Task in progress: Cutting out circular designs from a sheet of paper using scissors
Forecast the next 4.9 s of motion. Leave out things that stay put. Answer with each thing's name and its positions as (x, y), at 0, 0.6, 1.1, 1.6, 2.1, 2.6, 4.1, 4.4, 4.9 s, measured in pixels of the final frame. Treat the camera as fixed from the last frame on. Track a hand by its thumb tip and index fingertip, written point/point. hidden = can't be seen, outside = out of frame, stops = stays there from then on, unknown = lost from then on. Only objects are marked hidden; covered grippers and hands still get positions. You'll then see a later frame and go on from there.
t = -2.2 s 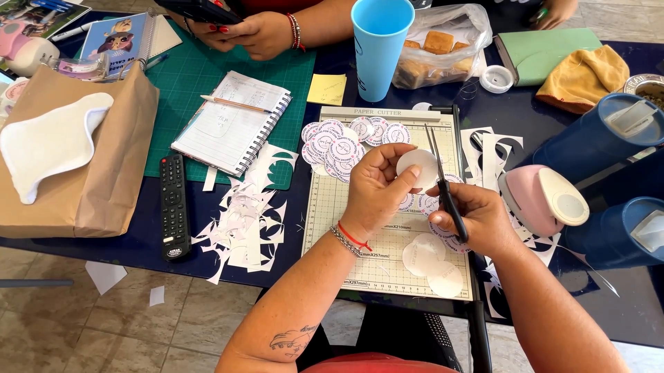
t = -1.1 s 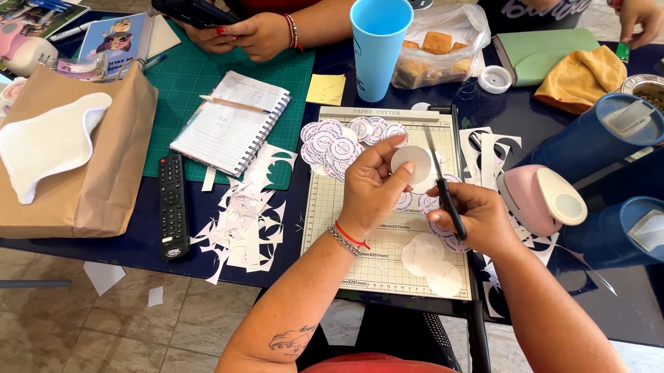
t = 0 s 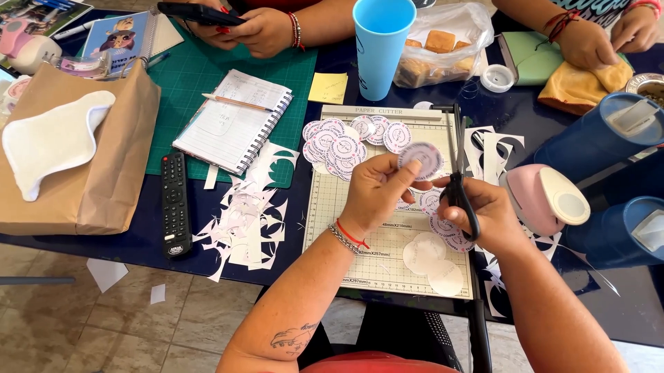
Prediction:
black-handled scissors: (458, 180) (451, 189) (450, 189) (450, 188) (450, 188) (448, 189) (483, 165) (482, 161) (467, 168)
round printed paper label: (419, 162) (425, 174) (425, 174) (425, 174) (424, 174) (422, 174) (348, 153) (344, 162) (344, 162)
left hand: (420, 165)/(421, 173) (427, 176)/(425, 170) (425, 175)/(425, 169) (427, 176)/(426, 170) (426, 174)/(425, 168) (423, 174)/(423, 169) (355, 145)/(328, 119) (419, 210)/(400, 178) (393, 197)/(394, 176)
right hand: (443, 212)/(440, 186) (440, 224)/(437, 198) (439, 223)/(439, 198) (438, 222)/(439, 194) (438, 222)/(439, 195) (436, 222)/(437, 196) (464, 191)/(459, 173) (459, 187)/(459, 171) (444, 195)/(451, 174)

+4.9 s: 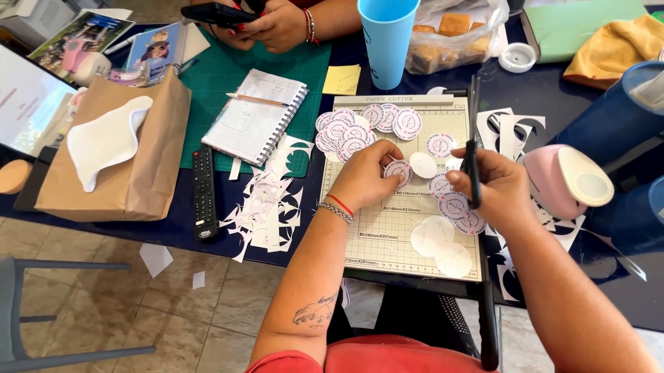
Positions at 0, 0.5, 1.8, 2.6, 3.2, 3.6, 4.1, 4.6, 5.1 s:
black-handled scissors: (472, 148) (437, 164) (479, 153) (479, 155) (486, 153) (459, 164) (451, 170) stops
round printed paper label: (397, 173) (404, 181) (432, 171) (434, 174) (434, 179) (417, 155) stops
left hand: (399, 180)/(399, 160) (408, 185)/(418, 166) (415, 152)/(428, 140) (406, 141)/(418, 146) (431, 182)/(433, 154) (418, 159)/(414, 145) (419, 160)/(412, 151) stops
right hand: (448, 176)/(457, 155) (424, 189)/(430, 156) (445, 182)/(457, 158) (445, 184)/(456, 162) (450, 181)/(462, 158) (440, 202)/(442, 173) (438, 207)/(442, 184) stops

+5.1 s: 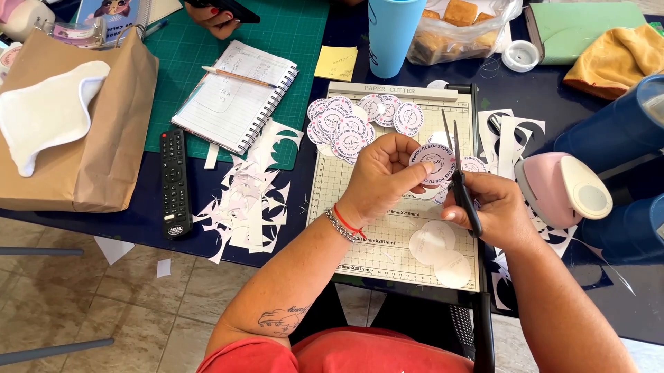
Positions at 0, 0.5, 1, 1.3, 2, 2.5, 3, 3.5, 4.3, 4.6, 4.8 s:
black-handled scissors: (458, 177) (457, 178) (457, 176) (456, 176) (458, 176) (459, 176) (457, 176) (456, 176) (455, 177) (456, 177) (481, 171)
round printed paper label: (432, 166) (430, 165) (430, 164) (429, 163) (431, 157) (433, 162) (432, 163) (429, 163) (426, 163) (426, 162) (399, 132)
left hand: (430, 166)/(424, 155) (429, 167)/(423, 157) (431, 166)/(425, 157) (429, 166)/(424, 156) (430, 163)/(422, 149) (433, 169)/(426, 153) (432, 169)/(425, 153) (430, 170)/(424, 153) (429, 168)/(423, 152) (428, 167)/(422, 150) (405, 140)/(391, 120)
right hand: (444, 216)/(449, 185) (443, 211)/(448, 184) (441, 212)/(446, 184) (439, 213)/(445, 186) (437, 216)/(439, 182) (442, 212)/(446, 184) (441, 213)/(445, 183) (441, 215)/(445, 185) (441, 217)/(445, 187) (440, 217)/(445, 188) (458, 202)/(461, 170)

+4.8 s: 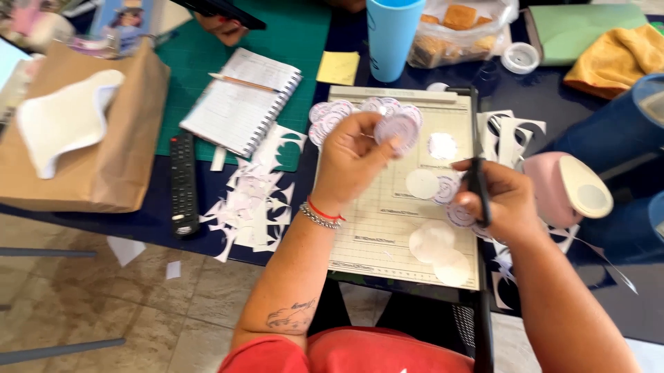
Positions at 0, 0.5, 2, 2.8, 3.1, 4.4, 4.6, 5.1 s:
black-handled scissors: (477, 171) (505, 148) (465, 166) (464, 167) stops
round printed paper label: (396, 134) (348, 143) stops
round printed paper label with white back: (421, 183) (425, 184) (441, 147) (438, 150) (437, 151) (434, 150) stops
left hand: (400, 140)/(387, 121) (436, 203)/(429, 171) (448, 150)/(441, 136) (444, 153)/(442, 138) (444, 153)/(442, 137) (439, 151)/(439, 136) stops
right hand: (455, 201)/(458, 170) (479, 170)/(481, 149) (447, 199)/(452, 169) (446, 200)/(451, 171) stops

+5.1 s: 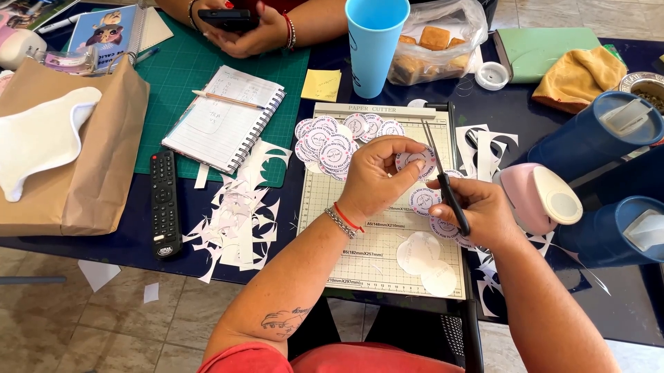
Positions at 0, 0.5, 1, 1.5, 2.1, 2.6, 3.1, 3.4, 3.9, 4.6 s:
round printed paper label with white back: (415, 162) (413, 162) (411, 158) (414, 155) (421, 149) (424, 161) stops
left hand: (420, 165)/(423, 150) (417, 165)/(421, 149) (417, 161)/(418, 139) (417, 154)/(418, 149) (423, 157)/(413, 125) (427, 162)/(422, 138) stops

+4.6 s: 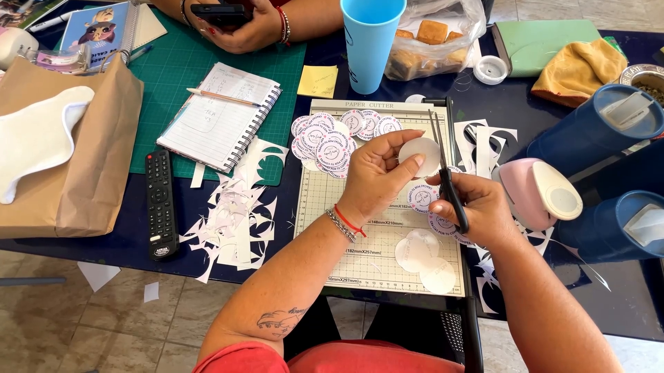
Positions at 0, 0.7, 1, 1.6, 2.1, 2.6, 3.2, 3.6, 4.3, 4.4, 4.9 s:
left hand: (421, 159)/(419, 134) (417, 156)/(417, 130) (412, 157)/(412, 131) (418, 155)/(418, 130) (422, 157)/(418, 135) (423, 159)/(420, 138) (424, 159)/(423, 137) (421, 158)/(420, 134) (417, 156)/(416, 130) (417, 156)/(416, 128) (414, 152)/(409, 126)

